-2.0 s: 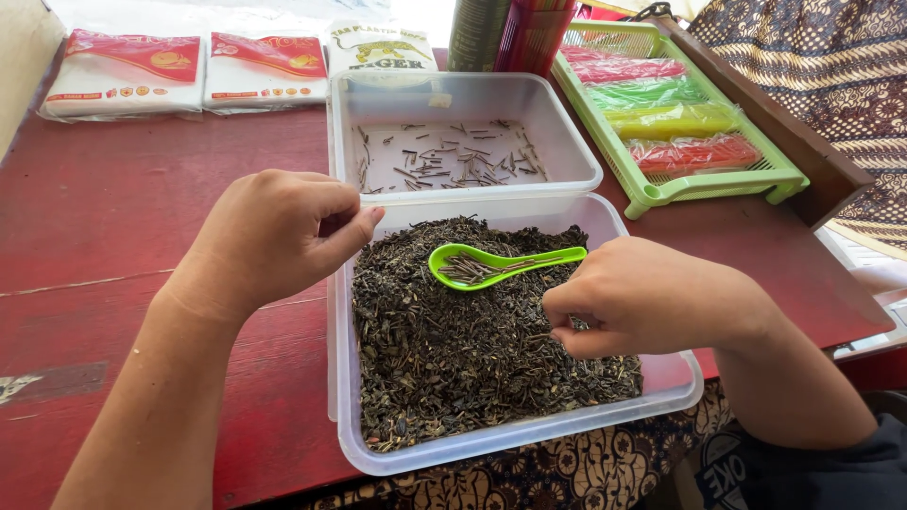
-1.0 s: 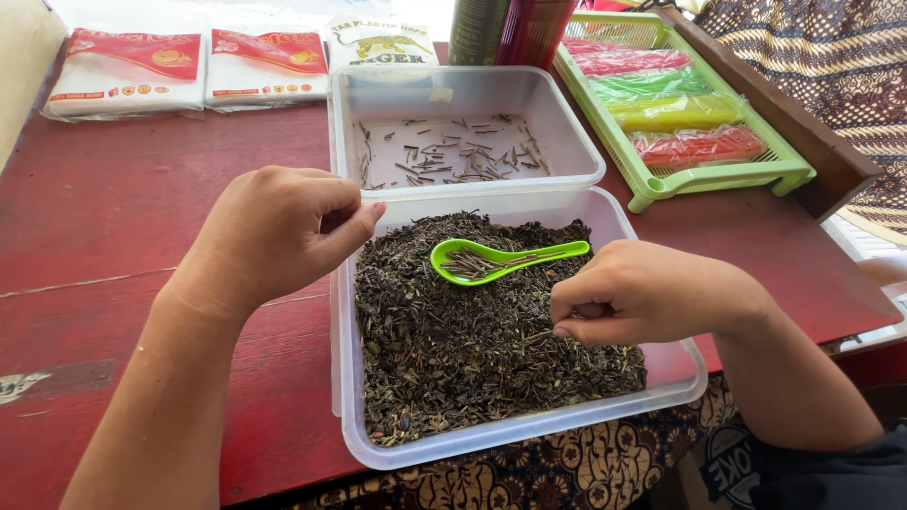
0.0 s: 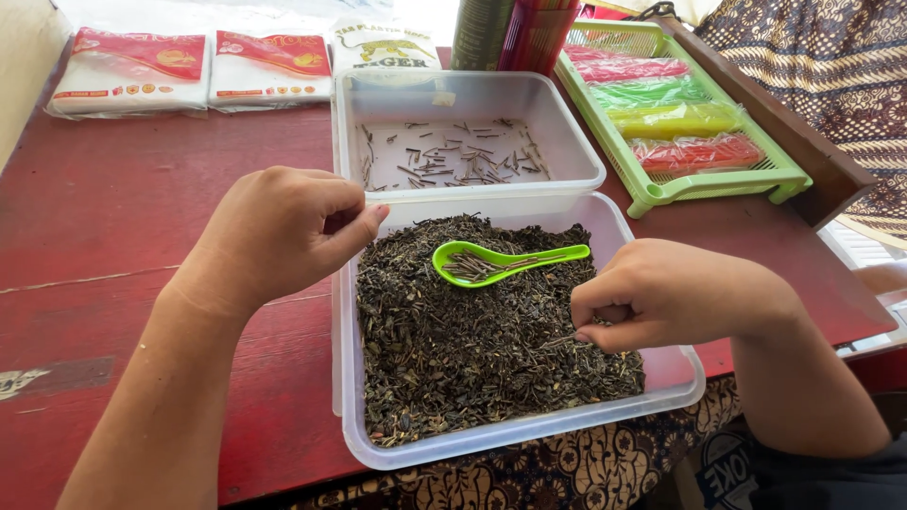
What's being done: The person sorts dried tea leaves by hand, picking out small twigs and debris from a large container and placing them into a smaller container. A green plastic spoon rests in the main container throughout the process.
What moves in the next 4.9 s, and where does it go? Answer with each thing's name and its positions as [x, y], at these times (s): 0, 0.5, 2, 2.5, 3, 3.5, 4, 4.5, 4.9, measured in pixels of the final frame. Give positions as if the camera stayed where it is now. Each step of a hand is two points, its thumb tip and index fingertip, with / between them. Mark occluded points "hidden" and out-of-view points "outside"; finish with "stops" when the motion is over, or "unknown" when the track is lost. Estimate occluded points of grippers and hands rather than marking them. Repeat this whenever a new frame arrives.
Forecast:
thin brown tea twig: [558, 340] [544, 345] [543, 348] [552, 347] [554, 291] [502, 259] [504, 242] [499, 274] [482, 265]
right hand: [586, 335]/[607, 338] [571, 338]/[592, 338] [568, 342]/[586, 342] [571, 343]/[589, 344] [579, 290]/[597, 293] [525, 255]/[555, 258] [525, 243]/[555, 251] [524, 271]/[558, 272] [512, 258]/[537, 264]

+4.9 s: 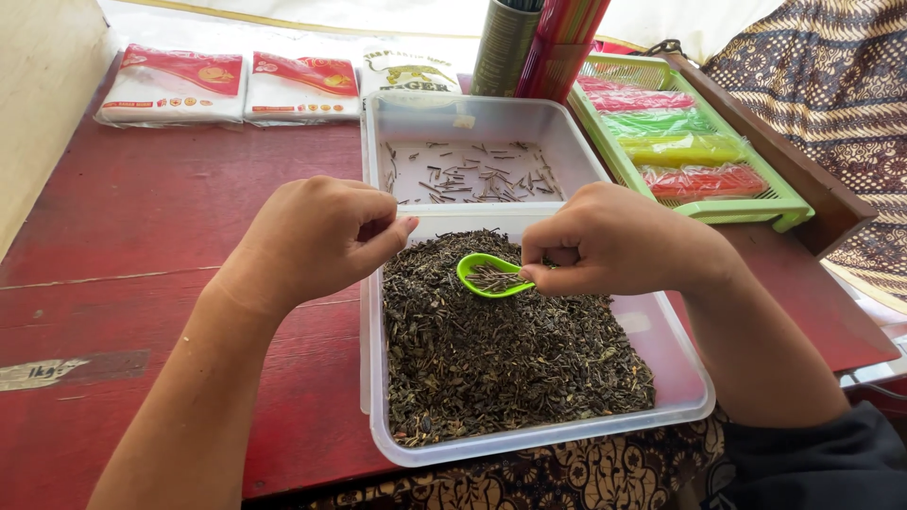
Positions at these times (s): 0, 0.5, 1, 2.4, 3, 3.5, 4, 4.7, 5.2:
thin brown tea twig: [505, 276] [616, 268] [630, 246] [582, 261] [572, 259] [567, 234] [564, 235] hidden hidden
left hand: [406, 223]/[359, 249] [385, 186]/[335, 226] [379, 175]/[333, 220] [315, 171]/[290, 222] [315, 167]/[294, 216] [369, 175]/[344, 218] [350, 164]/[323, 215] [315, 158]/[290, 213] [322, 167]/[296, 220]
right hand: [534, 271]/[558, 278] [633, 267]/[647, 271] [654, 243]/[681, 254] [606, 262]/[614, 267] [599, 259]/[608, 258] [587, 235]/[597, 238] [582, 238]/[587, 236] [593, 283]/[610, 286] [572, 276]/[584, 277]

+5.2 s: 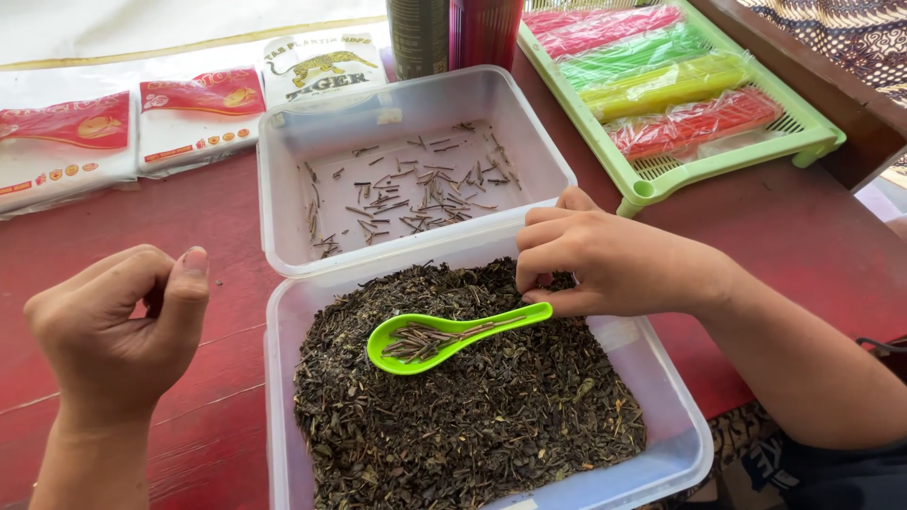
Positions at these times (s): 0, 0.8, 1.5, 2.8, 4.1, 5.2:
left hand: [184, 249]/[169, 321] [203, 253]/[181, 322] [209, 252]/[185, 322] [207, 253]/[180, 323] [207, 254]/[182, 325] [215, 255]/[186, 324]

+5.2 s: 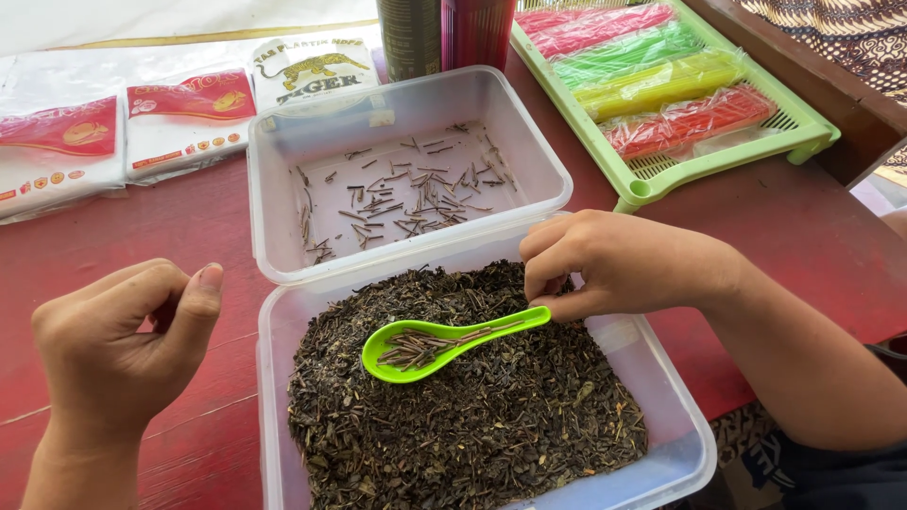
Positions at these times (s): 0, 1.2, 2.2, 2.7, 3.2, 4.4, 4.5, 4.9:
thin brown tea twig: hidden hidden hidden [529, 298] [519, 266] [439, 336] [438, 337] [517, 270]
left hand: [205, 264]/[176, 334] [207, 265]/[178, 336] [206, 266]/[177, 334] [208, 266]/[179, 334] [211, 266]/[182, 332] [233, 279]/[185, 339] stops
right hand: [533, 310]/[546, 308] [544, 298]/[558, 305] [544, 299]/[552, 305] [546, 293]/[563, 299] [542, 258]/[554, 262] [451, 333]/[479, 327] [448, 334]/[477, 331] [546, 279]/[559, 269]

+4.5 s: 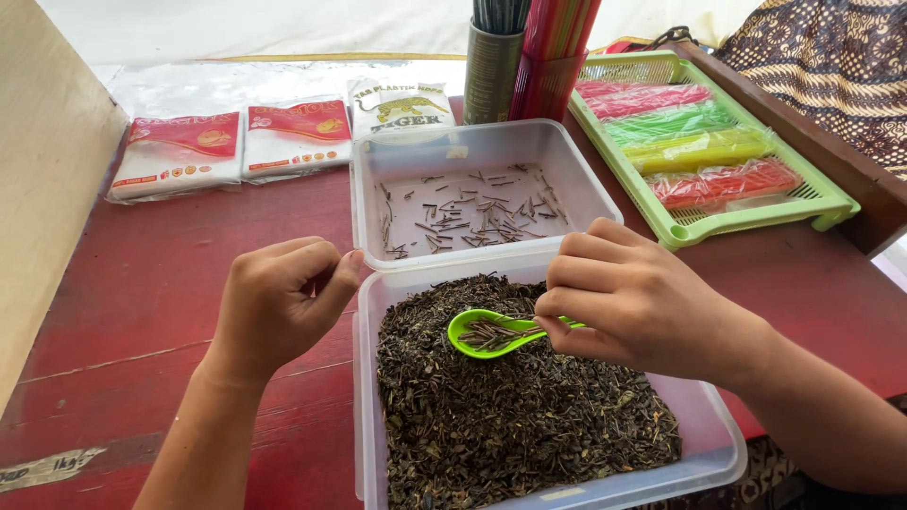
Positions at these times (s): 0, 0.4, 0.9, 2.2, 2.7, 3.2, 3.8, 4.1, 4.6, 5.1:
thin brown tea twig: [520, 317] [586, 274] hidden hidden hidden hidden hidden hidden hidden hidden
right hand: [530, 315]/[552, 316] [610, 282]/[621, 276] [597, 318]/[612, 317] [599, 308]/[611, 317] [600, 311]/[622, 317] [593, 330]/[610, 325] [595, 331]/[618, 325] [593, 333]/[613, 323] [595, 328]/[606, 324] [597, 311]/[614, 317]

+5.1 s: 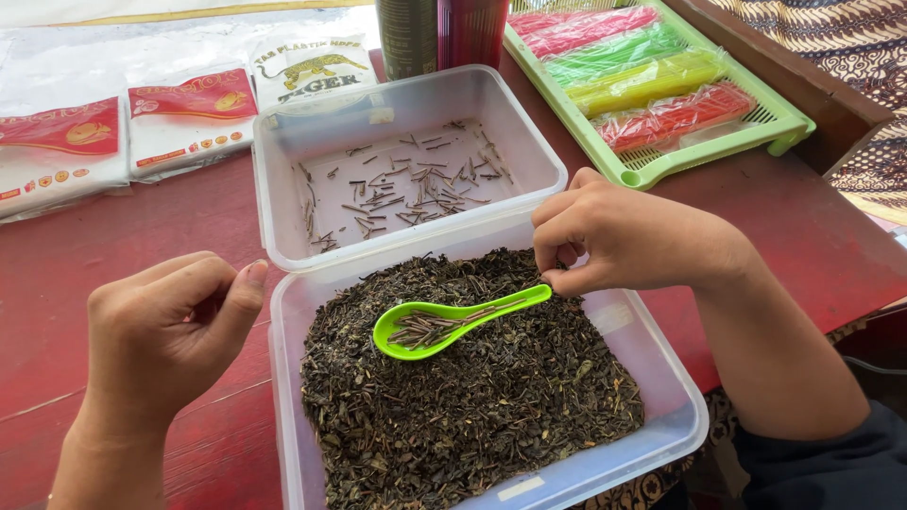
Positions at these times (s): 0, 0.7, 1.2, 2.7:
right hand: [548, 280]/[565, 284] [546, 295]/[557, 291] [542, 285]/[556, 290] [512, 254]/[524, 262]

